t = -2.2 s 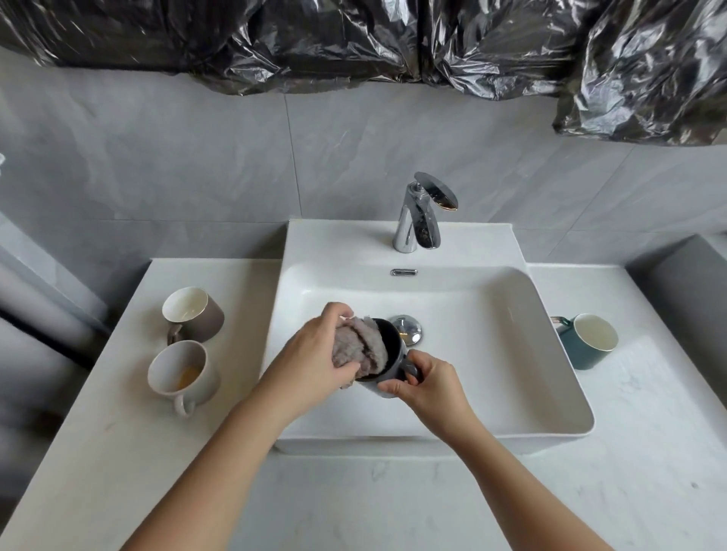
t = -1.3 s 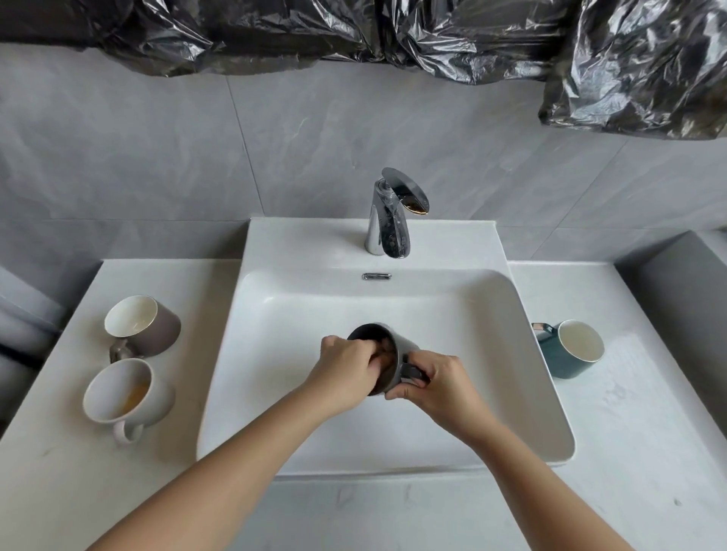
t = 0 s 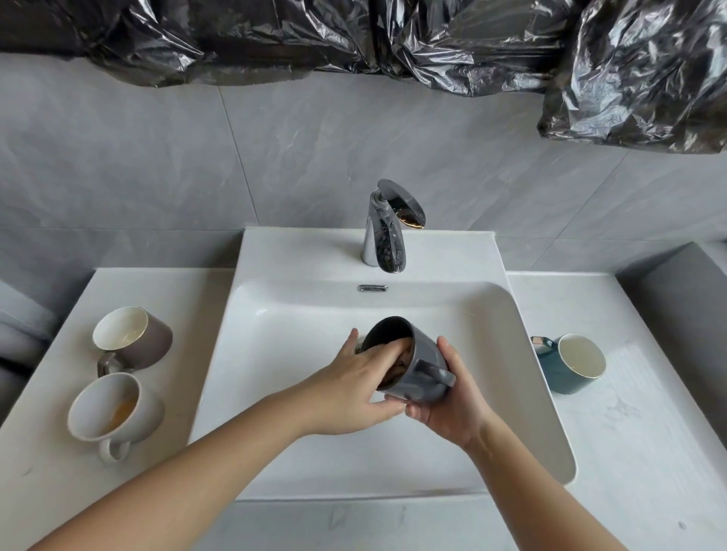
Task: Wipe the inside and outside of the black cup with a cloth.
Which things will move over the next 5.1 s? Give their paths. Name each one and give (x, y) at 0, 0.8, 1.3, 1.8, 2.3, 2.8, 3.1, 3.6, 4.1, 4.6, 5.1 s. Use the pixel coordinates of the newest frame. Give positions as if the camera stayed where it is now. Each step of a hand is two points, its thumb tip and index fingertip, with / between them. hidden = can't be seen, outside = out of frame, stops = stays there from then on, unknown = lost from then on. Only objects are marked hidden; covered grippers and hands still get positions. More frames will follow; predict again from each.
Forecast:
black cup: (409, 361) (398, 355) (400, 354) (404, 357) (406, 356) (413, 350) (414, 353) (407, 347) (403, 352) (403, 347) (398, 347)
gray cloth: (398, 364) hidden hidden hidden (370, 333) (381, 334) (375, 330) (371, 325) (363, 327) (365, 324) (361, 321)
left hand: (405, 394)/(414, 342) (399, 385)/(408, 344) (398, 378)/(404, 345) (401, 365)/(405, 343) (401, 362)/(407, 342) (408, 369)/(415, 331) (405, 365)/(413, 335) (394, 351)/(411, 335) (392, 348)/(397, 331) (393, 340)/(398, 325) (386, 339)/(389, 321)
right hand: (428, 337)/(387, 358) (408, 333)/(387, 344) (417, 349)/(396, 337) (412, 350)/(409, 334) (417, 342)/(401, 340) (427, 333)/(397, 341) (421, 357)/(413, 331) (418, 343)/(404, 341) (408, 365)/(409, 333) (406, 378)/(411, 329) (402, 377)/(412, 323)

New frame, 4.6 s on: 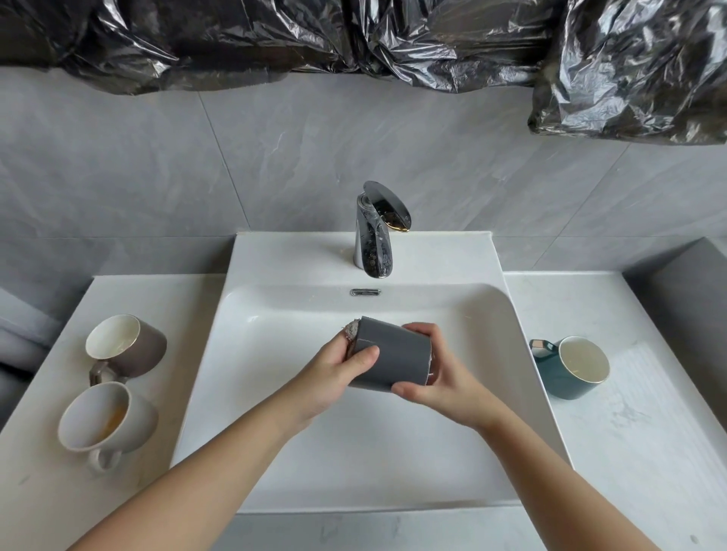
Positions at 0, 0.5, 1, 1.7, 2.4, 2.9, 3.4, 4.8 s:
black cup: (391, 354) (386, 355) (384, 356) (386, 358) (376, 351) (374, 352) (391, 371) (420, 370)
gray cloth: (351, 332) (346, 328) (349, 327) (346, 322) (343, 316) (331, 318) (318, 322) (401, 351)
left hand: (379, 348)/(386, 332) (371, 347)/(377, 327) (380, 360)/(386, 334) (380, 366)/(390, 343) (362, 347)/(370, 320) (358, 350)/(368, 328) (322, 307)/(322, 306) (398, 367)/(401, 312)
right hand: (393, 387)/(400, 336) (390, 386)/(401, 329) (395, 381)/(393, 323) (403, 359)/(387, 346) (407, 343)/(371, 346) (409, 350)/(390, 320) (399, 384)/(379, 354) (424, 350)/(410, 357)

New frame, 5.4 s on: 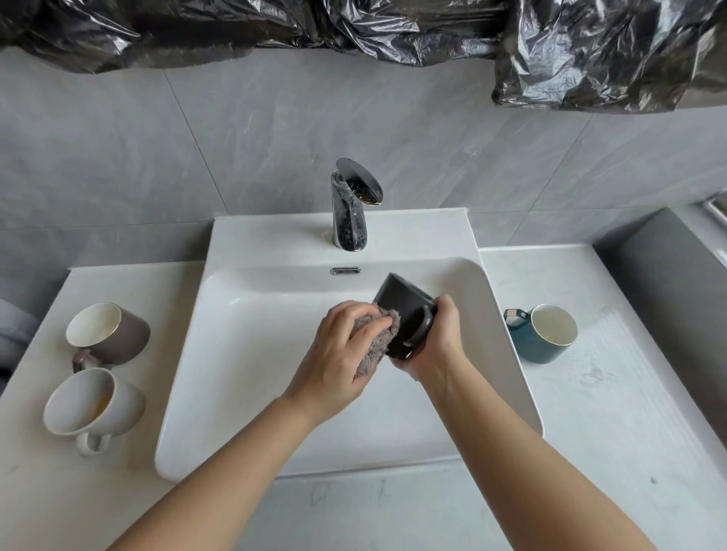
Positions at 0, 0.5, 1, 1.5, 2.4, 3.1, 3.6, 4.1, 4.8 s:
black cup: (404, 315) (404, 312) (386, 307) (376, 313) (377, 323) (366, 341) (358, 316) (352, 331) (351, 344)
gray cloth: (374, 340) (371, 322) (347, 320) (327, 313) (347, 315) (322, 324) (322, 339) (315, 345) (306, 334)
left hand: (369, 349)/(386, 313) (379, 330)/(370, 286) (341, 305)/(347, 291) (349, 294)/(339, 290) (335, 289)/(352, 289) (348, 330)/(347, 303) (343, 313)/(352, 304) (310, 295)/(340, 303) (330, 327)/(340, 310)
right hand: (418, 306)/(405, 311) (412, 309)/(397, 302) (400, 316)/(396, 285) (398, 294)/(365, 297) (394, 303)/(371, 299) (378, 312)/(358, 303) (373, 322)/(379, 295) (370, 330)/(367, 304) (369, 327)/(368, 290)

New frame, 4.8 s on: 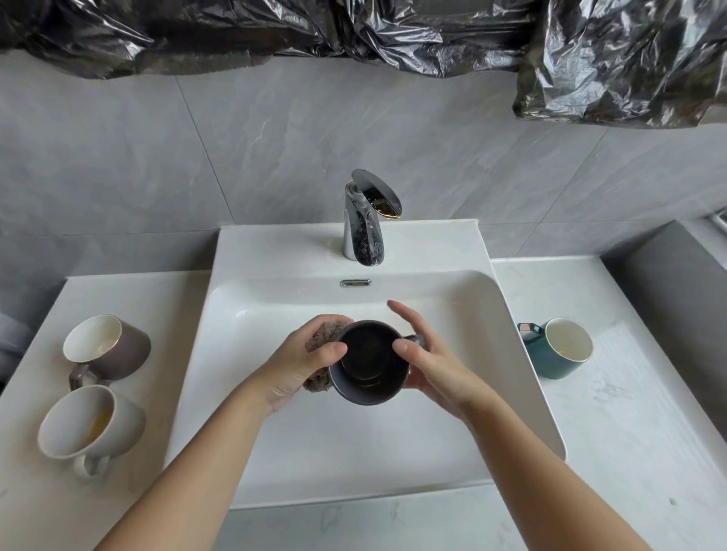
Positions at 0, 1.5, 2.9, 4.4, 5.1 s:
black cup: (368, 362) (367, 374) (361, 373) (362, 403) (359, 398)
gray cloth: (321, 352) (325, 357) (324, 344) (340, 347) (322, 363)
left hand: (349, 346)/(355, 326) (355, 336)/(363, 323) (330, 324)/(336, 326) (350, 326)/(352, 338) (357, 335)/(348, 351)
right hand: (388, 346)/(384, 305) (382, 356)/(368, 338) (383, 379)/(376, 336) (372, 400)/(364, 353) (371, 403)/(377, 332)

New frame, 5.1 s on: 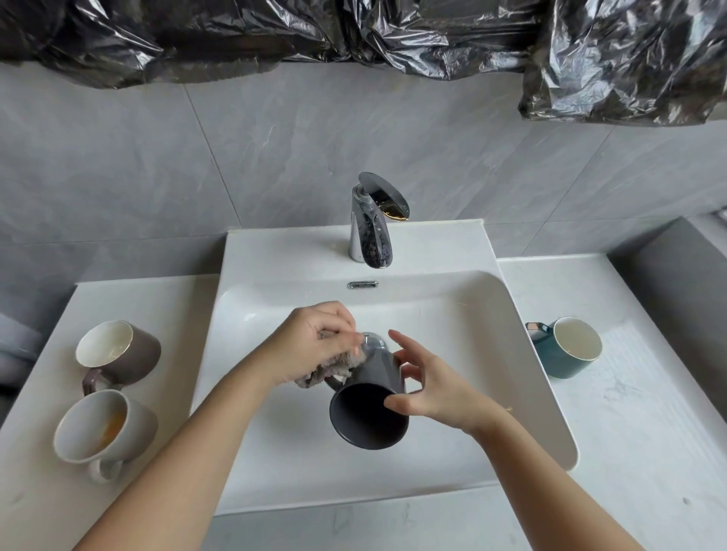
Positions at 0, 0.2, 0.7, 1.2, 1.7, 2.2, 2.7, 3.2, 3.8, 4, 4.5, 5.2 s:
black cup: (369, 400) (369, 396) (388, 362) (378, 363) (373, 363) (380, 360) (365, 377) (370, 369) (478, 338) (555, 309) (641, 355) (582, 403)
gray cloth: (333, 366) (352, 360) (362, 337) (314, 379) (326, 404) (300, 366) (326, 369) (326, 377) (419, 360) (462, 356) (465, 368) (463, 378)
left hand: (367, 338)/(359, 354) (378, 347)/(362, 361) (376, 333)/(365, 335) (341, 325)/(343, 348) (349, 333)/(368, 361) (302, 310)/(312, 320) (329, 323)/(352, 315) (335, 320)/(362, 326) (424, 311)/(428, 292) (467, 316)/(475, 304) (477, 322)/(473, 324) (478, 338)/(469, 334)
right hand: (382, 405)/(386, 334) (376, 406)/(389, 326) (377, 387)/(410, 303) (392, 377)/(399, 316) (393, 373)/(379, 326) (395, 374)/(387, 343) (371, 391)/(370, 355) (376, 400)/(386, 339) (477, 360)/(499, 307) (542, 338)/(585, 288) (609, 368)/(653, 313) (564, 412)/(598, 379)

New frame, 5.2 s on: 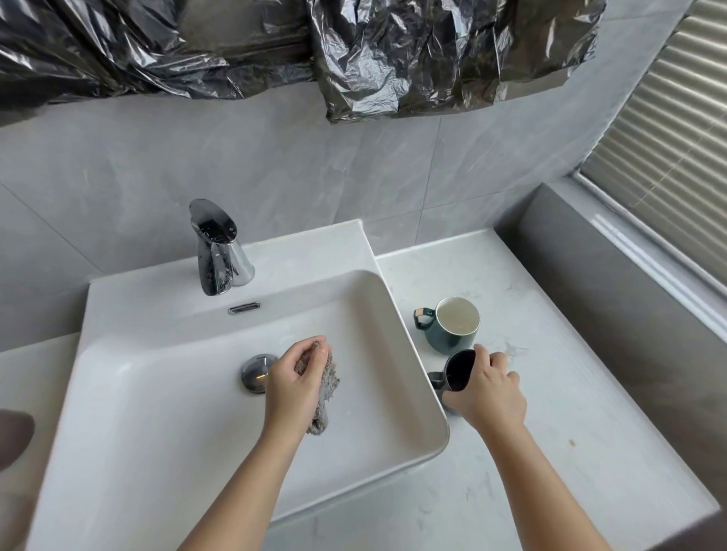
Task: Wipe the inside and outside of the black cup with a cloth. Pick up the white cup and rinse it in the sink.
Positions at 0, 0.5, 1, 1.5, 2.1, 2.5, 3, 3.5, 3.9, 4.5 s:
gray cloth: (321, 385) (314, 390) (243, 397) (195, 388) (219, 377) (223, 371) (230, 374) (241, 375) (243, 410) (255, 409)
left hand: (326, 343)/(329, 339) (332, 355)/(320, 343) (198, 349)/(223, 346) (223, 407)/(204, 332) (202, 386)/(214, 340) (199, 366)/(209, 303) (221, 381)/(233, 363) (213, 408)/(253, 356) (221, 391)/(240, 375) (228, 415)/(240, 408)
right hand: (449, 389)/(477, 351) (443, 387)/(479, 332) (272, 377)/(275, 385) (164, 332)/(165, 341) (277, 387)/(279, 344) (235, 394)/(227, 386) (237, 375)/(220, 368) (215, 420)/(225, 413) (240, 430)/(240, 426) (262, 401)/(258, 388)

